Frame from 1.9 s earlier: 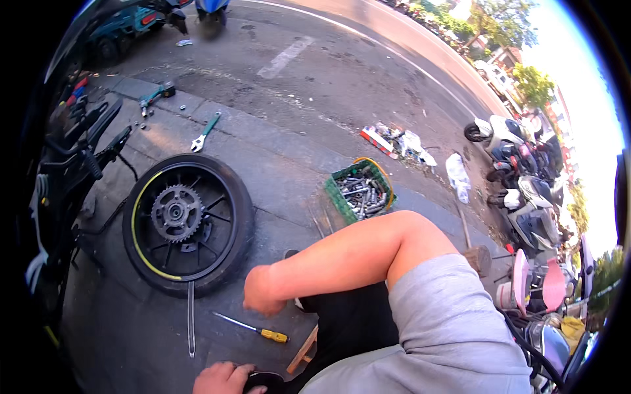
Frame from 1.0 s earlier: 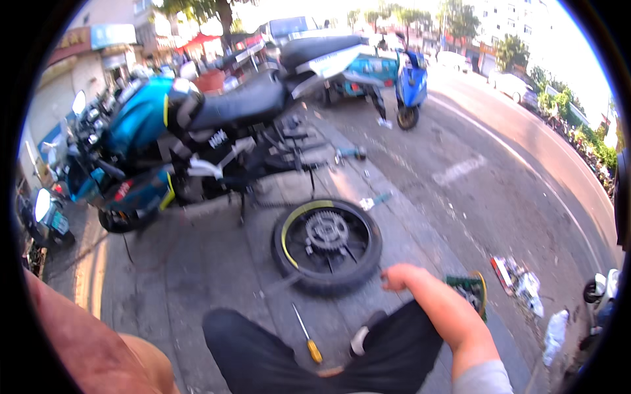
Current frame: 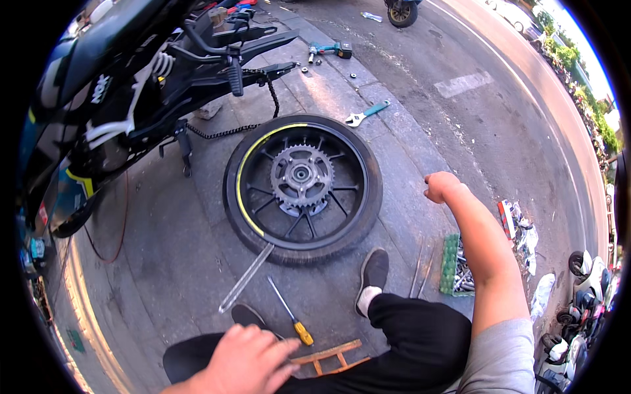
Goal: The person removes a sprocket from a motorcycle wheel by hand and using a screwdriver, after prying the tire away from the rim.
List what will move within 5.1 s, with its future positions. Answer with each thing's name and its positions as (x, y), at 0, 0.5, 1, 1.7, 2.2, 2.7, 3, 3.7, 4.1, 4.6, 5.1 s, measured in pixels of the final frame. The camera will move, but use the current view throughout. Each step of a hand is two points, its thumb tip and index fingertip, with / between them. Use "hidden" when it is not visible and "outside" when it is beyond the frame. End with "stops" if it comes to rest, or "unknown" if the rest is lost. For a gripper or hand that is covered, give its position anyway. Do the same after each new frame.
adjustable wrench with green handle: (367, 113) (367, 113) (376, 120) (421, 200) (373, 328) (366, 334) (355, 316) (321, 310) (345, 305) (308, 335) (286, 330)
yellow-handled screwdriver: (295, 319) (295, 319) (295, 319) (295, 319) (295, 319) hidden hidden hidden hidden (316, 310) (290, 295)
metal tire lever: (246, 278) (246, 278) (246, 278) (249, 277) (256, 266) (273, 247) (274, 244) (257, 256) (272, 248) (248, 279) (248, 279)
left hand: (288, 365)/(291, 347) (267, 294)/(263, 284) (274, 293)/(267, 284) (235, 292)/(227, 284) (240, 292)/(240, 300) (234, 278)/(242, 283) (233, 277)/(239, 282) (228, 299)/(235, 300) (240, 294)/(246, 297) (114, 312)/(127, 306) (232, 294)/(248, 299)
right hand: (426, 194)/(429, 183) (378, 145)/(379, 129) (380, 139)/(376, 122) (417, 189)/(421, 180) (407, 289)/(400, 249) (393, 287)/(392, 267) (369, 286)/(372, 269) (313, 334)/(299, 332) (335, 324)/(323, 314) (347, 316)/(338, 303) (299, 293)/(301, 280)

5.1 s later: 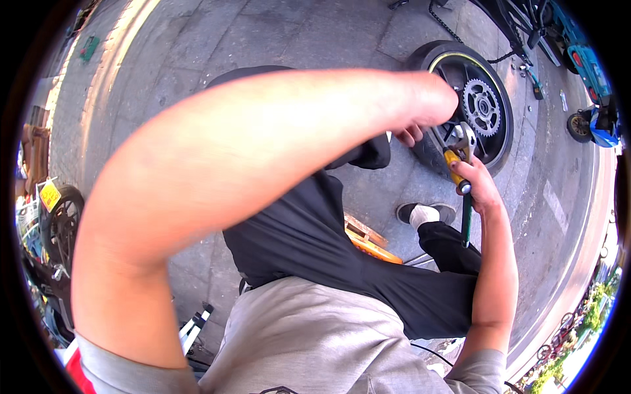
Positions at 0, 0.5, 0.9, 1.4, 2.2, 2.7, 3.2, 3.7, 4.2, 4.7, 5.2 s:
adjustable wrench with green handle: (466, 172) (433, 152) (473, 166) (443, 185) (441, 178) (437, 168) (463, 157) (454, 168) (471, 172) (485, 181) (501, 212)
yellow-handled screwdriver: (450, 156) (430, 162) (418, 152) (424, 145) (440, 148) (442, 148) (444, 146) (452, 150) (455, 147) (462, 147) (467, 152)
left hand: (453, 105)/(433, 120) (434, 153)/(443, 164) (423, 145)/(425, 159) (430, 137)/(432, 145) (443, 139)/(445, 145) (443, 136)/(445, 141) (447, 137)/(449, 141) (450, 138)/(451, 142) (453, 136)/(455, 140) (458, 137)/(459, 139) (462, 139)/(464, 142)
right hand: (452, 162)/(449, 157) (420, 173)/(440, 163) (462, 183)/(474, 180) (444, 208)/(448, 173) (438, 206)/(443, 191) (441, 196)/(443, 191) (453, 188)/(458, 190) (451, 195)/(451, 195) (458, 190)/(457, 195) (470, 186)/(466, 197) (478, 179)/(470, 193)

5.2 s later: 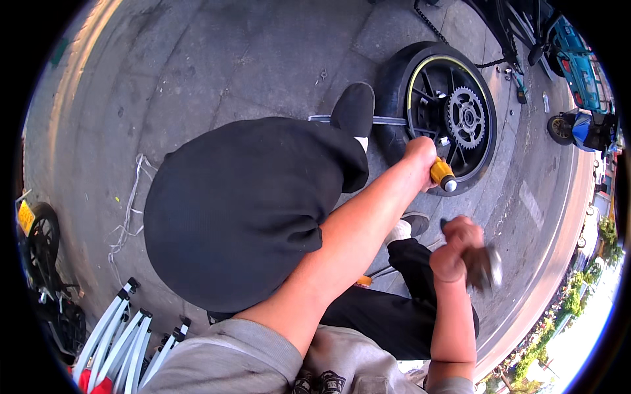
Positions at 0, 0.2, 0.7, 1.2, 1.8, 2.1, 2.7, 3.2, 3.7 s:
adjustable wrench with green handle: (477, 262) (493, 267) (472, 233) (466, 207) (486, 255) (479, 255) (431, 223) (331, 225) (368, 208)
yellow-handled screwdriver: (439, 168) (437, 165) (435, 168) (434, 166) (441, 170) (441, 169) (436, 174) (430, 202) (400, 183)
left hand: (432, 149)/(434, 153) (428, 146)/(430, 151) (427, 146)/(429, 150) (426, 144)/(428, 146) (426, 148)/(431, 154) (427, 146)/(432, 152) (427, 149)/(429, 152) (431, 172)/(432, 178) (410, 158)/(411, 170)
right hand: (452, 210)/(442, 222) (451, 223)/(443, 236) (452, 209)/(441, 224) (444, 199)/(437, 211) (472, 222)/(455, 234) (465, 218)/(456, 223) (427, 222)/(430, 221) (348, 230)/(350, 216) (415, 194)/(419, 176)

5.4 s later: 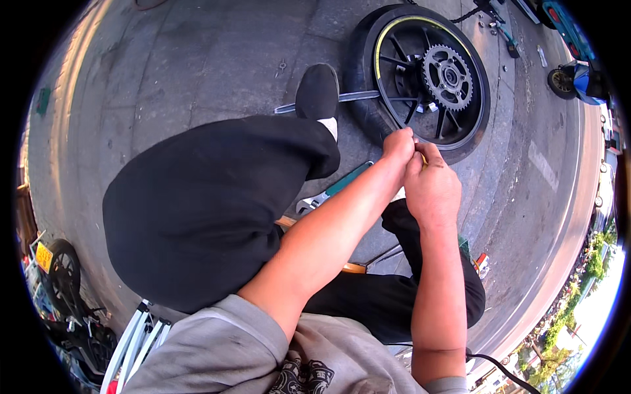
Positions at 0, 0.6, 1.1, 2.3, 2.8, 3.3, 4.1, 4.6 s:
yellow-handled screwdriver: (418, 151) (383, 155) (394, 156) (380, 158) (384, 170) (396, 164) stops
left hand: (411, 124)/(415, 135) (392, 124)/(395, 140) (398, 123)/(404, 136) (392, 125)/(392, 147) (391, 131)/(393, 154) (396, 125)/(401, 144) (403, 131)/(408, 150) (403, 132)/(406, 148)
right hand: (418, 153)/(419, 147) (373, 160)/(392, 142) (379, 161)/(400, 146) (366, 175)/(388, 154) (370, 184)/(389, 159) (382, 168)/(399, 145) (388, 176)/(407, 155) (394, 170)/(406, 148)

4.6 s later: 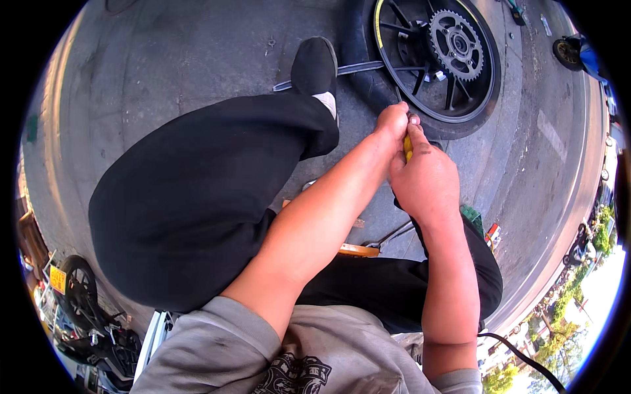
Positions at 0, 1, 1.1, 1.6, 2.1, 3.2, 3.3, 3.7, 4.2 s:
yellow-handled screwdriver: (407, 140) (432, 157) (419, 153) (438, 166) (467, 151) (476, 156) (482, 153) (486, 191) (489, 176)
left hand: (408, 104)/(413, 122) (425, 121)/(434, 141) (421, 130)/(428, 153) (440, 143)/(446, 166) (462, 135)/(475, 147) (477, 143)/(485, 153) (479, 143)/(486, 150) (468, 162)/(462, 177) (423, 114)/(418, 93)
right hand: (403, 150)/(414, 125) (429, 172)/(437, 151) (417, 189)/(431, 166) (435, 199)/(445, 177) (479, 175)/(478, 158) (491, 169)/(486, 163) (493, 169)/(489, 164) (480, 214)/(485, 194) (491, 205)/(492, 182)

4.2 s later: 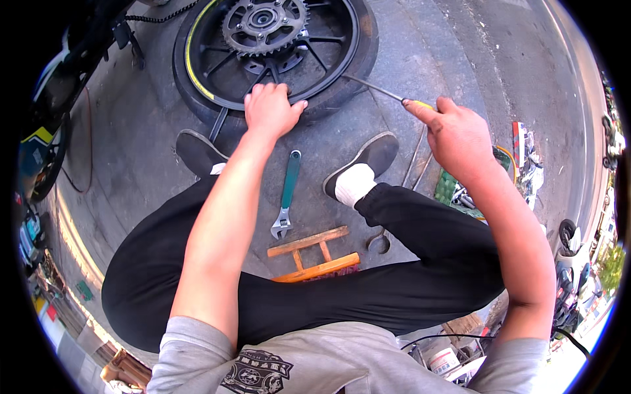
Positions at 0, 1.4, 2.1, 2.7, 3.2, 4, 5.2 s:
yellow-handled screwdriver: (404, 100) (425, 75) (404, 83) (386, 100) (378, 100) (410, 29) (411, 56)
motorcycle wheel with tire and sprocket: (273, 41) (277, 47) (275, 52) (274, 56) (273, 53) (276, 45) (275, 45)
left hand: (302, 104)/(284, 90) (320, 113)/(299, 95) (323, 103)/(302, 101) (320, 101)/(293, 98) (313, 102)/(291, 97) (321, 105)/(296, 99) (327, 105)/(299, 98)
right hand: (438, 129)/(413, 104) (455, 95)/(438, 77) (425, 108)/(408, 84) (397, 122)/(388, 100) (386, 123)/(380, 101) (444, 42)/(415, 28) (424, 74)/(412, 52)

